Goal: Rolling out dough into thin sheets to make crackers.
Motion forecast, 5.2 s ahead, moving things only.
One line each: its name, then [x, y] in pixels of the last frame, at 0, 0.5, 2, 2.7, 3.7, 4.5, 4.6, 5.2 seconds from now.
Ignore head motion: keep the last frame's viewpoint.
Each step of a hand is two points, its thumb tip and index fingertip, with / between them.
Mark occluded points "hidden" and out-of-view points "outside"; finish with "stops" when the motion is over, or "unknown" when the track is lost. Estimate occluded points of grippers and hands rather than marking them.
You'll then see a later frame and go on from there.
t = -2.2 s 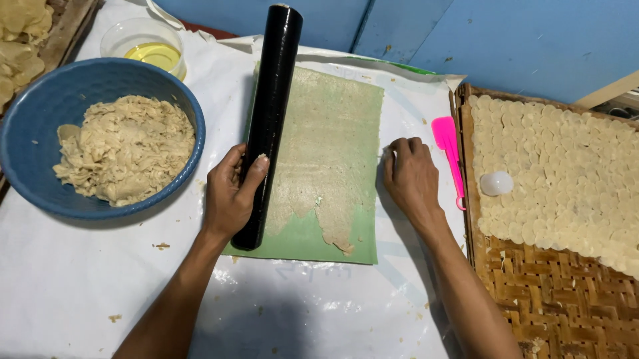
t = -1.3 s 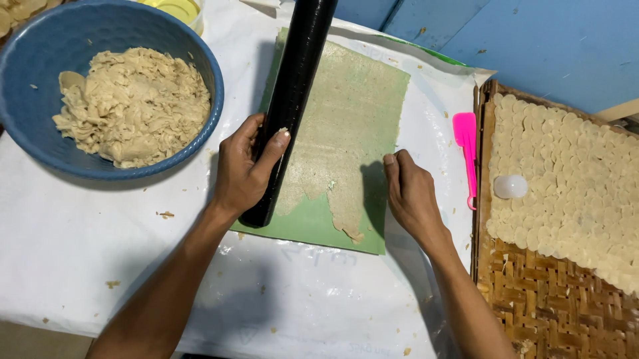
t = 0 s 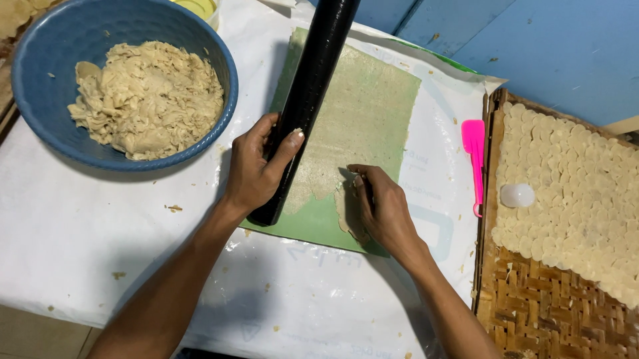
black rolling pin: [306, 98] [304, 98] [308, 99] [327, 116] [335, 168] [335, 205] [333, 207] [329, 238]
left hand: [299, 134]/[296, 128] [300, 133]/[297, 127] [301, 138]/[299, 129] [316, 155]/[309, 142] [342, 156]/[319, 123] [342, 228]/[323, 181] [342, 218]/[324, 176] [337, 249]/[317, 202]
right hand: [360, 181]/[351, 175] [364, 176]/[345, 172] [342, 188]/[340, 185] [348, 193]/[342, 187] [364, 133]/[368, 105] [366, 207]/[369, 168] [381, 197]/[381, 160] [372, 226]/[382, 191]

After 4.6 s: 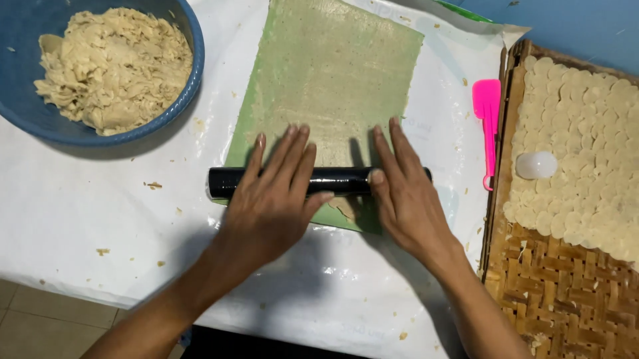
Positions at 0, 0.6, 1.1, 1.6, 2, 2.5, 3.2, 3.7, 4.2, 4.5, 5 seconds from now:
black rolling pin: [321, 182] [318, 215] [324, 267] [329, 285] [330, 280] [329, 278] [294, 229] [279, 110] [276, 115] [278, 116] [286, 119]
small dough scrap: hidden hidden [377, 263] [354, 285] [378, 202] [369, 177] [364, 183] stops
left hand: [330, 195]/[311, 147] [326, 227]/[305, 176] [315, 285]/[303, 264] [313, 299]/[312, 277] [311, 298]/[316, 270] [316, 294]/[316, 262] [291, 250]/[274, 210] [271, 119]/[264, 116] [274, 121]/[261, 121] [268, 120]/[263, 120] [283, 132]/[270, 124]
right hand: [374, 172]/[378, 130] [366, 203]/[382, 165] [384, 292]/[394, 255] [359, 290]/[352, 265] [384, 203]/[383, 193] [386, 199]/[375, 169] [375, 212]/[374, 205] [157, 75]/[133, 46] [184, 52]/[190, 48] [182, 53]/[181, 51] [149, 65]/[148, 58]

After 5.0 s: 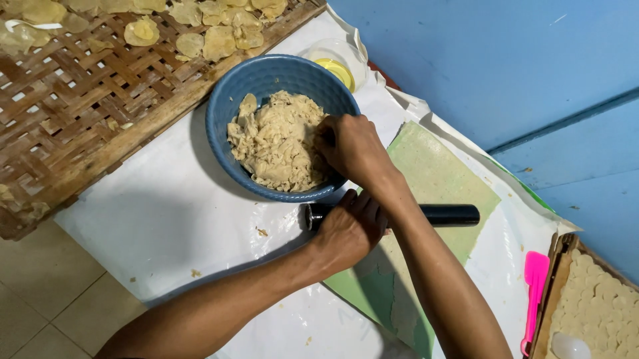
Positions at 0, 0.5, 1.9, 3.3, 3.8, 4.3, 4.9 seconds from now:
black rolling pin: [392, 215] [383, 218] [420, 245] [435, 268] [436, 282] [440, 252] [445, 244]
small lump of dough: [324, 138] [409, 180] [451, 309] [457, 312] stops
left hand: [386, 224]/[379, 214] [375, 223]/[370, 215] [406, 258]/[409, 225] [457, 260]/[452, 212] [443, 294]/[452, 246] [473, 231]/[460, 192] [443, 260]/[442, 232]
right hand: [322, 145]/[321, 139] [409, 181]/[413, 172] [449, 348]/[454, 311] [496, 263]/[517, 241] [477, 299]/[505, 273] [521, 239]/[538, 227] [504, 213]/[504, 194]

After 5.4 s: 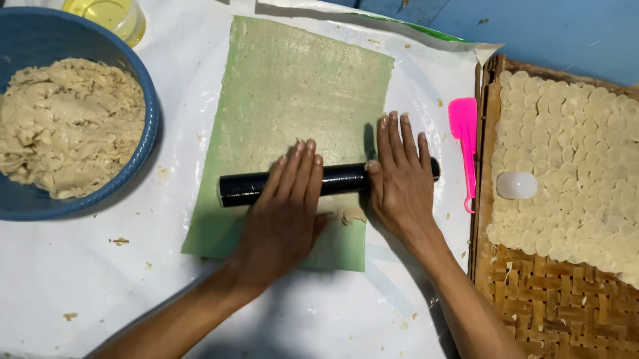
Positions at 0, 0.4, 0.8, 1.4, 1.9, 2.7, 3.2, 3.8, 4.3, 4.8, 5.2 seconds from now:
black rolling pin: [329, 179] [331, 199] [331, 179] [329, 188] [330, 228] [328, 278] [327, 241] [332, 279] [331, 323] stops
left hand: [332, 214]/[318, 157] [335, 217]/[319, 167] [328, 193]/[326, 156] [339, 167]/[318, 125] [333, 245]/[320, 191] [327, 321]/[317, 274] [333, 223]/[310, 172] [326, 297]/[311, 246] [301, 352]/[306, 326] [303, 353]/[308, 328] [304, 348]/[308, 327]
right hand: [370, 160]/[385, 118] [391, 191]/[398, 150] [390, 139]/[404, 101] [370, 150]/[390, 111] [373, 230]/[388, 188] [405, 327]/[415, 276] [390, 231]/[393, 186] [385, 313]/[398, 259] [401, 324]/[400, 285] [363, 340]/[344, 302] [389, 345]/[370, 306]

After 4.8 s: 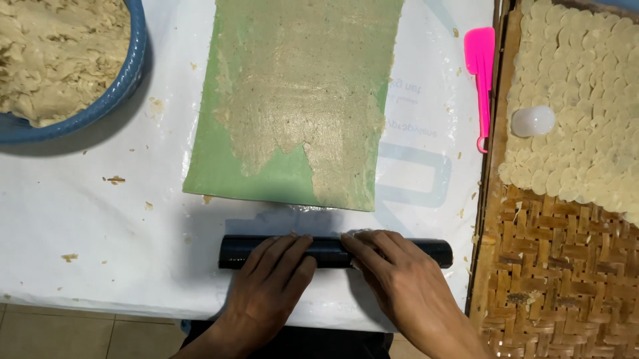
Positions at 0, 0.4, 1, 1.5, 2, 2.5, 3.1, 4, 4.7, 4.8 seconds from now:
black rolling pin: [335, 252] [334, 252] [335, 250] [335, 248] [335, 247] [332, 237] [328, 225] [333, 181] [321, 208] [323, 197]
thin dough scrap: [353, 236] [371, 241] [370, 172] [366, 172] [367, 178] [367, 178] [371, 178] hidden hidden hidden
left hand: [306, 281]/[311, 258] [307, 277]/[310, 257] [305, 274]/[312, 251] [304, 273]/[312, 247] [334, 263]/[331, 220] [327, 251]/[335, 211] [316, 243]/[339, 205] [340, 197]/[336, 142] [325, 255]/[319, 199] [334, 233]/[322, 176]
right hand: [365, 269]/[347, 235] [390, 275]/[372, 240] [374, 177]/[373, 163] [370, 174]/[373, 168] [392, 196]/[384, 158] [388, 255]/[380, 243] [375, 181]/[374, 175] [389, 176]/[395, 134] [379, 242]/[398, 197] [385, 229]/[407, 182]

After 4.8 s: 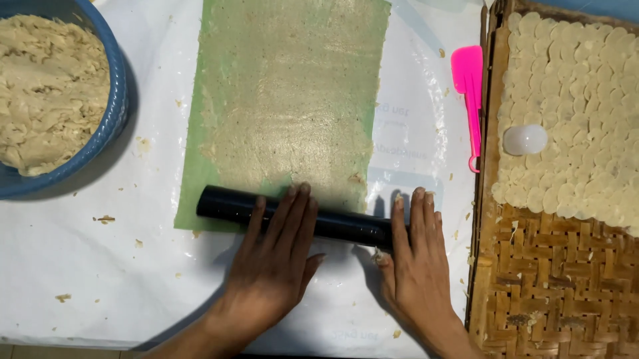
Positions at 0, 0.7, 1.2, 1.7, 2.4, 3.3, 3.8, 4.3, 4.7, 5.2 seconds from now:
black rolling pin: [316, 220] [325, 165] [334, 140] [332, 163] [319, 164] [357, 95] [326, 130] [343, 67] [353, 66] [341, 114]
left hand: [328, 256]/[312, 201] [366, 165]/[341, 106] [368, 123]/[351, 74] [324, 181]/[337, 150] [339, 183]/[343, 130] [354, 118]/[368, 85] [346, 149]/[353, 100] [402, 7]/outside [348, 88]/[359, 51] [324, 153]/[317, 129]
right hand: [381, 249]/[400, 201] [394, 159]/[409, 114] [436, 104]/[451, 68] [425, 186]/[431, 143] [364, 200]/[400, 159] [476, 78]/[474, 57] [384, 155]/[406, 116] [445, 38]/[464, 14] [480, 30]/[466, 20] [324, 105]/[317, 65]

